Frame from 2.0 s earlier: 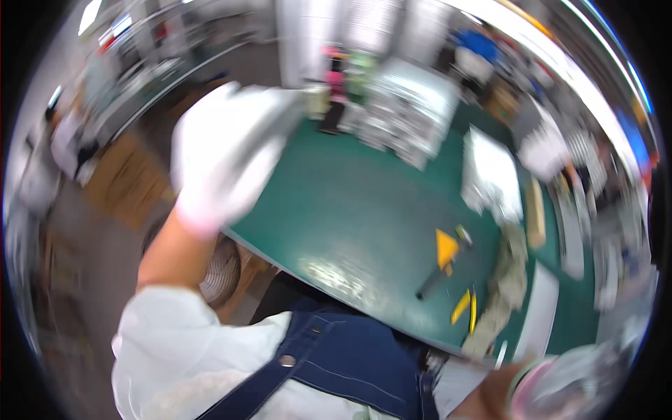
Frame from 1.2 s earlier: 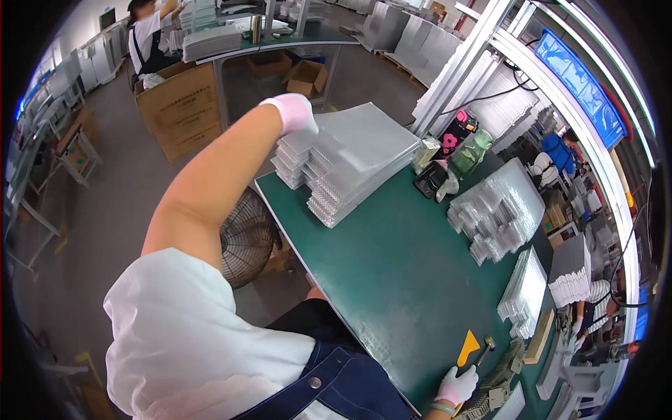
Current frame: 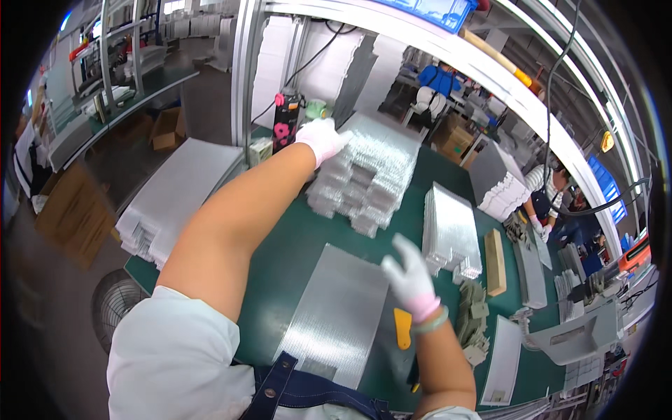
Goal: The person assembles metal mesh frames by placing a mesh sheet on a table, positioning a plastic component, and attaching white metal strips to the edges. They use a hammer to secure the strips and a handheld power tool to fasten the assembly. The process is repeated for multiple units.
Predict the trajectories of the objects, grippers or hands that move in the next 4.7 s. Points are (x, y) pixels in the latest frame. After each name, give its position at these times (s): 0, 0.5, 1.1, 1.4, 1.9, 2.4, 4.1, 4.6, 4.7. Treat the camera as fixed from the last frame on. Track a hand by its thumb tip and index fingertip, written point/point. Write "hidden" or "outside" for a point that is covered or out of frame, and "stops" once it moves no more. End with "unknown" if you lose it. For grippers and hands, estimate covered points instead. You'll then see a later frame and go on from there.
coarse metal mesh sheet: (376, 152) (390, 137) (375, 271) (350, 317) (340, 322) (340, 320) (349, 291) stops
coarse metal mesh sheet: (455, 229) (455, 229) (455, 229) (455, 229) (455, 229) (455, 229) (462, 215) (388, 220) (369, 235)
left hand: (351, 139)/(331, 128) (377, 114)/(374, 99) (330, 271)/(318, 244) (314, 328)/(305, 304) (310, 323)/(300, 304) (307, 322)/(301, 307) (329, 315)/(318, 293) (385, 344)/(390, 293) (402, 353)/(403, 297)
right hand: (387, 265)/(399, 243) (420, 149)/(431, 156) (401, 320)/(418, 306) (362, 362)/(389, 352) (356, 360)/(382, 351) (357, 358)/(382, 348) (466, 219)/(479, 225) (423, 348)/(447, 325) (388, 365)/(417, 340)

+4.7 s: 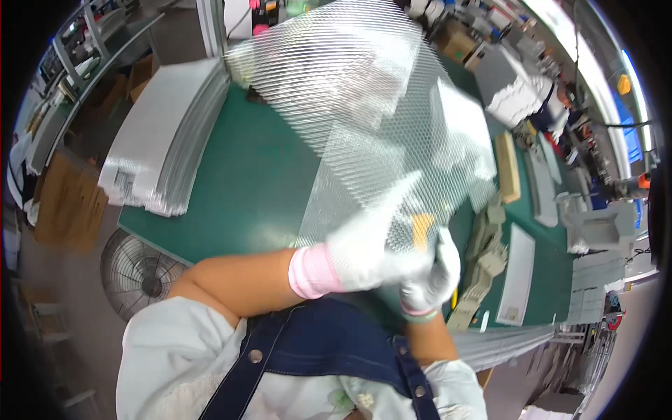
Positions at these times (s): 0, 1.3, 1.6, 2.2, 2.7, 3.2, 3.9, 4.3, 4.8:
coarse metal mesh sheet: (373, 115) (360, 197) (361, 198) (358, 199) (351, 235) (351, 235) (346, 240) stops
grey-green plastic latch: hidden hidden hidden hidden (458, 318) (458, 317) (364, 339) (336, 308) (337, 309)
left hand: (428, 258)/(423, 186) (328, 208)/(311, 180) (329, 208)/(314, 183) (325, 266)/(324, 245) (319, 292)/(309, 290) (314, 295)/(310, 291) (309, 293)/(309, 294) stops
right hand: (409, 273)/(440, 241) (379, 259)/(396, 248) (380, 258)/(398, 247) (335, 289)/(367, 259) (491, 259)/(502, 250) (462, 320)/(467, 307) (370, 347)/(359, 338) (340, 320)/(335, 308) (343, 320)/(334, 309)

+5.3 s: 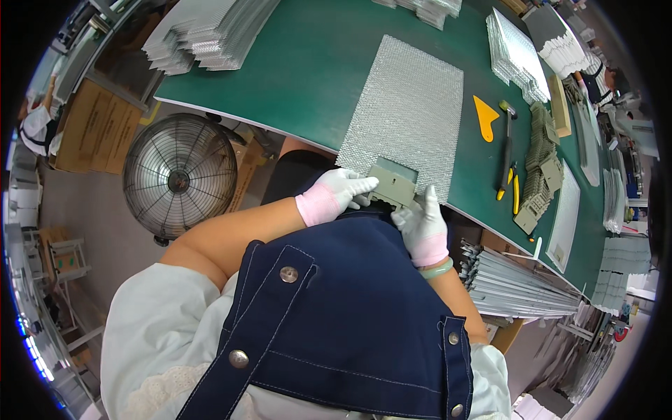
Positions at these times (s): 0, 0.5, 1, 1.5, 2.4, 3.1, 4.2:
coarse metal mesh sheet: (405, 115) (410, 117) (415, 117) (415, 127) (415, 126) (419, 125) (406, 113)
grey-green plastic latch: (392, 187) (395, 181) (397, 182) (402, 198) (402, 194) (401, 183) (402, 166)
left hand: (377, 181)/(371, 190) (380, 178)/(378, 189) (408, 158)/(430, 133) (409, 177)/(430, 149) (414, 168)/(431, 148) (403, 104)/(391, 92) (483, 186)/(503, 207)
right hand: (429, 185)/(409, 184) (429, 191)/(415, 193) (403, 181)/(377, 191) (408, 196)/(390, 199) (408, 190)/(392, 191) (440, 194)/(453, 183) (525, 263)/(504, 242)

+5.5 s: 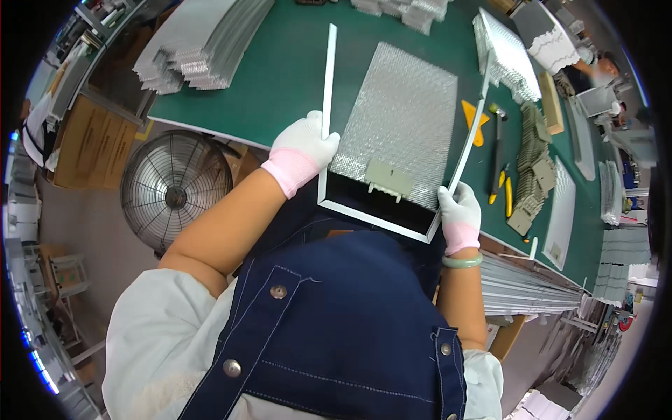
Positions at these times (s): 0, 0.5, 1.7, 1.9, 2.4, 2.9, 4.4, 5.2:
coarse metal mesh sheet: (399, 121) (399, 121) (399, 121) (383, 129) (387, 133) (390, 135) (388, 133) (385, 137)
grey-green plastic latch: (390, 178) (390, 178) (390, 178) (373, 195) (373, 197) stops
white metal frame strip: (376, 222) (361, 249) (357, 241) (354, 240) (355, 236) (363, 225) (362, 216) (362, 216)
left hand: (334, 134)/(317, 130) (329, 177)/(313, 173) (320, 182)/(327, 173) (321, 183)/(329, 170) (322, 179)/(331, 169) (326, 176)/(335, 170) (337, 172)/(341, 166) (337, 177)/(342, 175)
right hand: (441, 188)/(450, 185) (426, 209)/(438, 202) (424, 211)/(422, 207) (421, 210)/(419, 205) (419, 208)/(414, 205) (421, 213)/(420, 212) (406, 200)/(402, 196) (416, 201)/(408, 198)

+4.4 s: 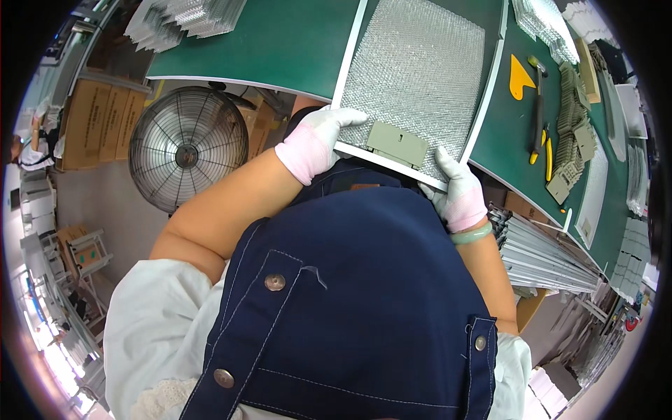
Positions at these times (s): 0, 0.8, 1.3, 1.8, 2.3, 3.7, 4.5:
coarse metal mesh sheet: (418, 76) (413, 81) (421, 88) (422, 93) (437, 76) (481, 50) (492, 82)
grey-green plastic latch: (397, 144) (400, 148) (406, 168) (406, 176) (403, 191) (458, 218) (555, 233)
white metal frame strip: (391, 166) (392, 166) (394, 187) (393, 193) (392, 207) (437, 223) (541, 238)
left hand: (362, 114)/(366, 108) (362, 120)/(367, 119) (357, 129)/(374, 132) (372, 95)/(374, 98) (383, 59)/(389, 60) outside (419, 146)/(422, 137)
right hand: (441, 149)/(436, 145) (452, 152)/(443, 147) (468, 161)/(457, 151) (476, 152)/(460, 152) (477, 165)/(467, 145) (548, 120)/(530, 124) (579, 91)/(559, 109)

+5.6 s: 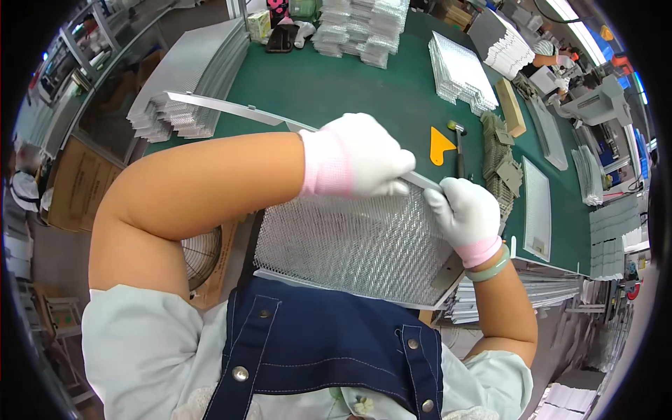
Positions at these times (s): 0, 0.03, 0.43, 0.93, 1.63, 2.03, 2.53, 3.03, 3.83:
grey-green plastic latch: (448, 273) (449, 275) (445, 275) (442, 268) (441, 273) (441, 263) (431, 275) (435, 262) (435, 263)
left hand: (394, 190)/(383, 168) (390, 188)/(378, 166) (376, 182)/(366, 172) (368, 178)/(358, 167) (344, 164)/(329, 152) (321, 164)/(319, 160) (331, 171)/(314, 161) (320, 159)/(304, 157) (326, 166)/(317, 160)
right hand: (428, 194)/(445, 200) (427, 193)/(443, 199) (388, 180)/(398, 178) (391, 178)/(399, 177) (393, 175)/(410, 179) (390, 181)/(392, 186) (382, 184)/(395, 190) (403, 186)/(421, 193) (379, 178)/(387, 177)

